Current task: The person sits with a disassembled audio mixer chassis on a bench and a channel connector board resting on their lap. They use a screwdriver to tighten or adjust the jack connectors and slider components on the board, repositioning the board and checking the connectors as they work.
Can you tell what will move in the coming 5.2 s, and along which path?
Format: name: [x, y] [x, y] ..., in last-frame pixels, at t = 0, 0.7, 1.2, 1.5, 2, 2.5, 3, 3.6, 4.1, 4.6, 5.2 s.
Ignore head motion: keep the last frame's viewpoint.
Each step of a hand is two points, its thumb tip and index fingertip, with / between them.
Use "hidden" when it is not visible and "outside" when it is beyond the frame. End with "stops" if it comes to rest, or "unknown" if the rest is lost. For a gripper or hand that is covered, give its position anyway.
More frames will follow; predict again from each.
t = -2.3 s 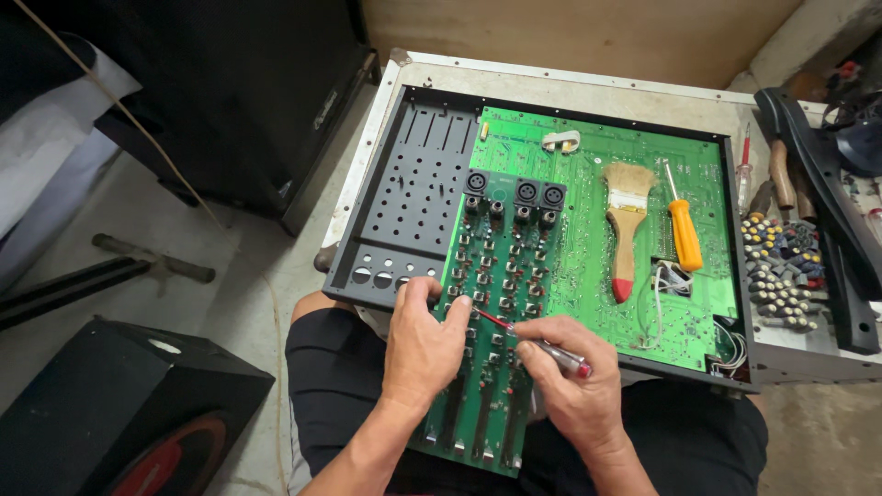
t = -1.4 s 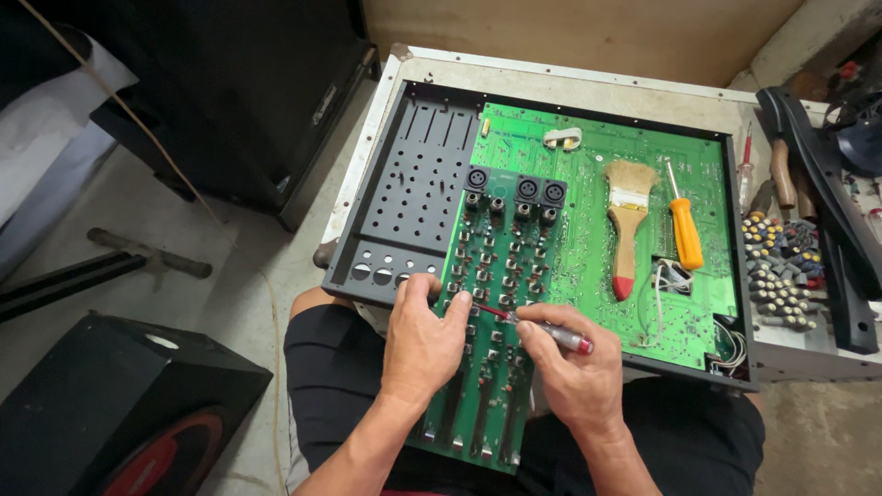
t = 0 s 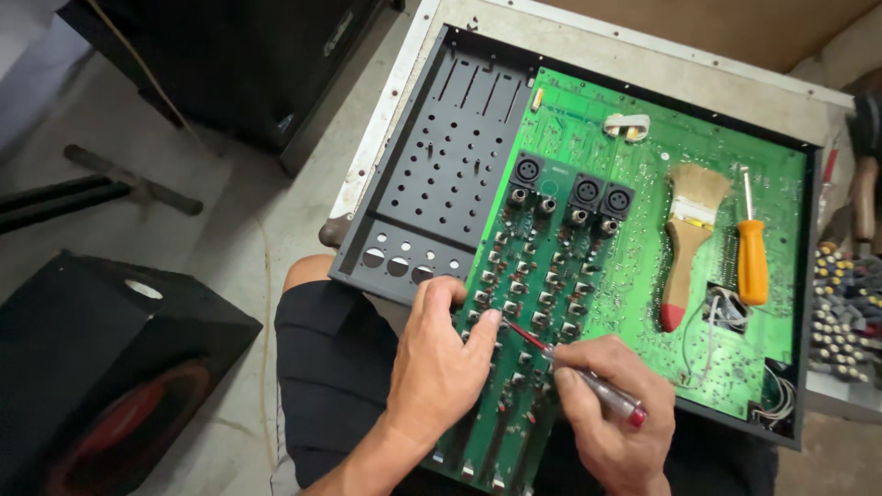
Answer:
red and clear tester screwdriver: [576, 372] [570, 373] [584, 366] [604, 369] [599, 344] [598, 345] [612, 346] [611, 333] [612, 331] [602, 346] [603, 341]
right hand: [565, 371]/[565, 354] [557, 376]/[559, 353] [578, 371]/[578, 351] [599, 369]/[596, 348] [592, 345]/[588, 326] [596, 351]/[587, 332] [611, 348]/[606, 327] [609, 329]/[598, 315] [607, 327]/[597, 313] [604, 344]/[596, 329] [607, 337]/[596, 325]

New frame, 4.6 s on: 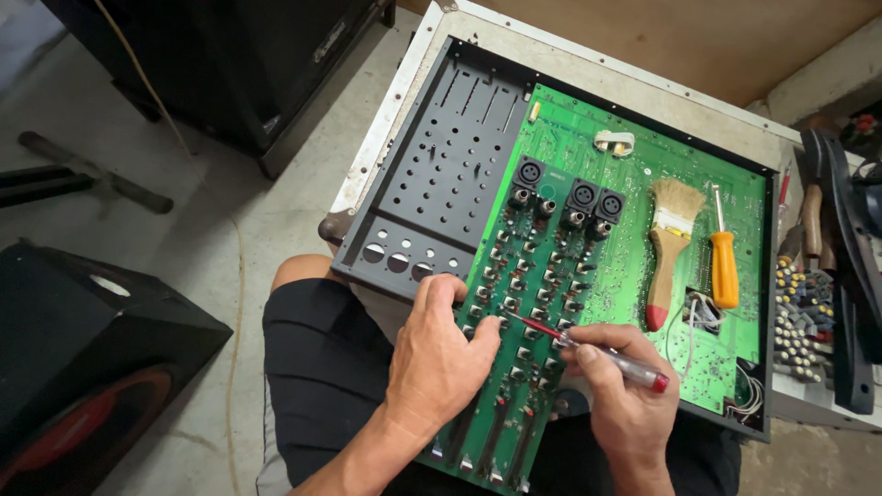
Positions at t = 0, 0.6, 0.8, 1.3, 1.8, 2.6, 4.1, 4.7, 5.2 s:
left hand: [493, 318]/[460, 289] [491, 317]/[457, 290] [491, 317]/[458, 290] [492, 317]/[458, 290] [492, 317]/[458, 291] [491, 316]/[458, 291] [486, 323]/[451, 278] [462, 302]/[458, 289] [495, 320]/[488, 313]
right hand: [588, 347]/[580, 333] [591, 340]/[580, 330] [589, 337]/[579, 330] [591, 332]/[579, 325] [591, 325]/[585, 327] [587, 323]/[581, 328] [584, 355]/[587, 334] [585, 358]/[582, 342] [575, 354]/[574, 336]

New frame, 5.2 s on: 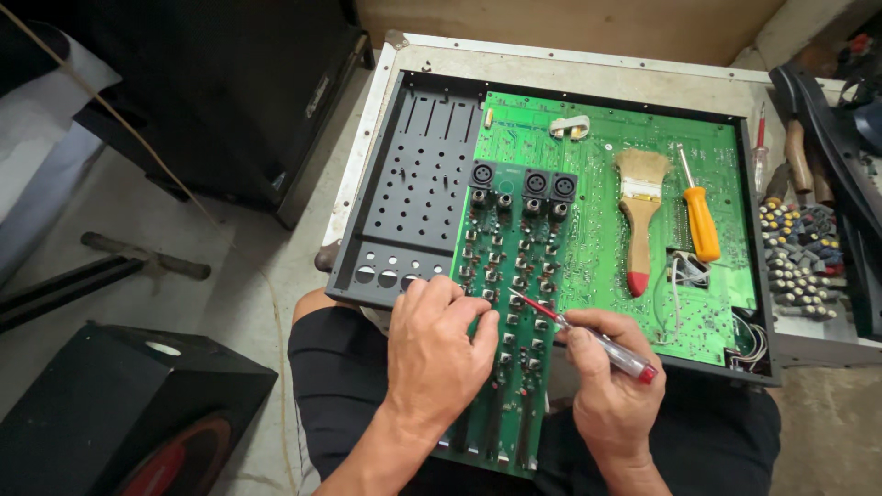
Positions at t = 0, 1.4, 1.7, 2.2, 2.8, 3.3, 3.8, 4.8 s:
red and clear tester screwdriver: [584, 333] [580, 335] [582, 335] [579, 336] [586, 334] [577, 334] [578, 331] [558, 326]
left hand: [493, 314]/[484, 308] [486, 275]/[494, 270] [493, 279]/[492, 278] [496, 280]/[488, 277] [498, 259]/[499, 252] [497, 256]/[496, 260] [501, 242]/[495, 237] [461, 326]/[455, 318]
right hand: [579, 333]/[577, 316] [574, 338]/[577, 318] [573, 339]/[576, 319] [573, 338]/[575, 319] [578, 338]/[580, 318] [571, 337]/[573, 318] [572, 334]/[574, 316] [534, 343]/[536, 327]

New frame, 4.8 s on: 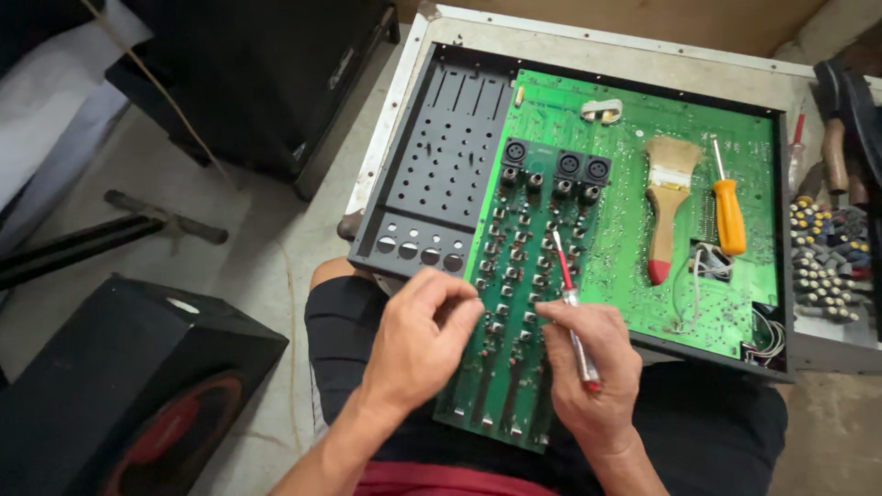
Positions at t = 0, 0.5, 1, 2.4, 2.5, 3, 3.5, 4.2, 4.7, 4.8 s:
left hand: [476, 303]/[470, 294] [487, 331]/[484, 314] [479, 329]/[471, 312] [485, 330]/[467, 322] [487, 328]/[467, 323] [480, 331]/[476, 318] [468, 334]/[483, 322] [490, 326]/[472, 325] [474, 311]/[477, 297] [479, 312]/[486, 297]

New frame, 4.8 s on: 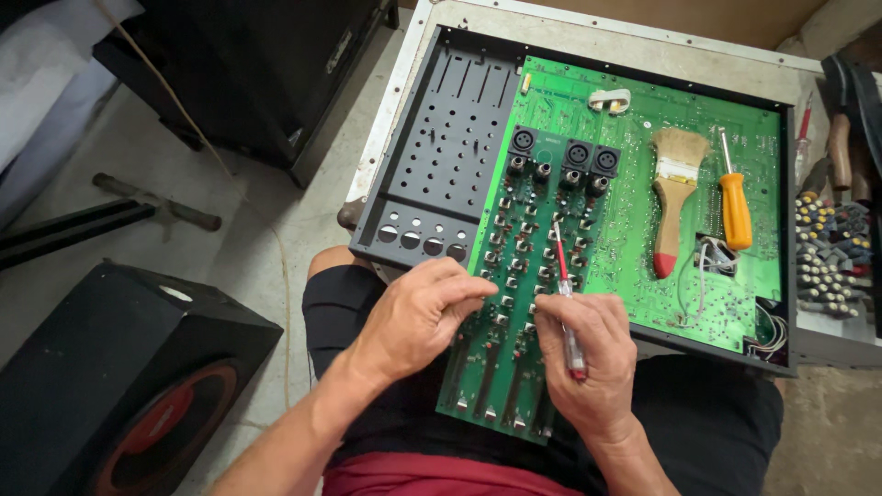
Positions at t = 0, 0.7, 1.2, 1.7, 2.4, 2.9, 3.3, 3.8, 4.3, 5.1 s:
red and clear tester screwdriver: [566, 296] [567, 298] [568, 298] [608, 373] [565, 371] [557, 371] [529, 384] [517, 381] [527, 374] [571, 385]
left hand: [481, 303]/[489, 288] [487, 299]/[479, 289] [477, 300]/[487, 292] [497, 299]/[486, 289] [496, 324]/[494, 285] stops
right hand: [536, 315]/[545, 300] [536, 316]/[545, 300] [540, 316]/[547, 298] [599, 369]/[597, 349] [553, 371]/[556, 352] [542, 369]/[549, 351] [512, 387]/[519, 365] [499, 386]/[500, 361] [515, 378]/[519, 357] [562, 384]/[564, 367]

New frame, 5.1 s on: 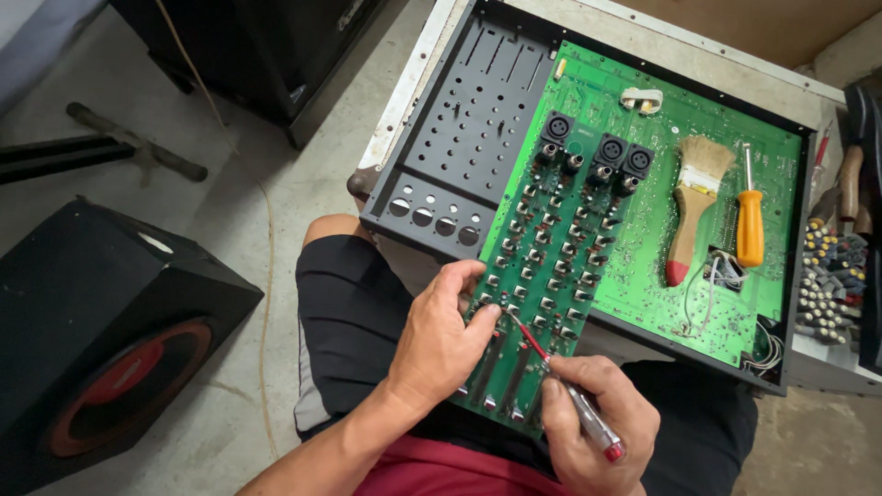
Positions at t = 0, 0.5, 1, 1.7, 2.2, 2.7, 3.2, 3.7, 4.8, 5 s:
red and clear tester screwdriver: [562, 382] [565, 385] [555, 371] [549, 367] [551, 367] [552, 365] [562, 349] [570, 282] [559, 278] [559, 277]
left hand: [494, 306]/[481, 266] [492, 309]/[479, 268] [477, 268]/[480, 257] [486, 268]/[494, 255] [488, 264]/[494, 258] [490, 267]/[493, 257] [487, 250]/[492, 234] [492, 246]/[503, 234] [493, 245]/[502, 238] [491, 245]/[503, 241]
right hand: [553, 380]/[558, 363] [557, 385]/[562, 366] [544, 375]/[551, 358] [537, 368]/[545, 351] [539, 368]/[547, 351] [540, 368]/[548, 351] [543, 364]/[560, 342] [544, 295]/[561, 271] [534, 294]/[555, 269] [534, 294]/[555, 269]

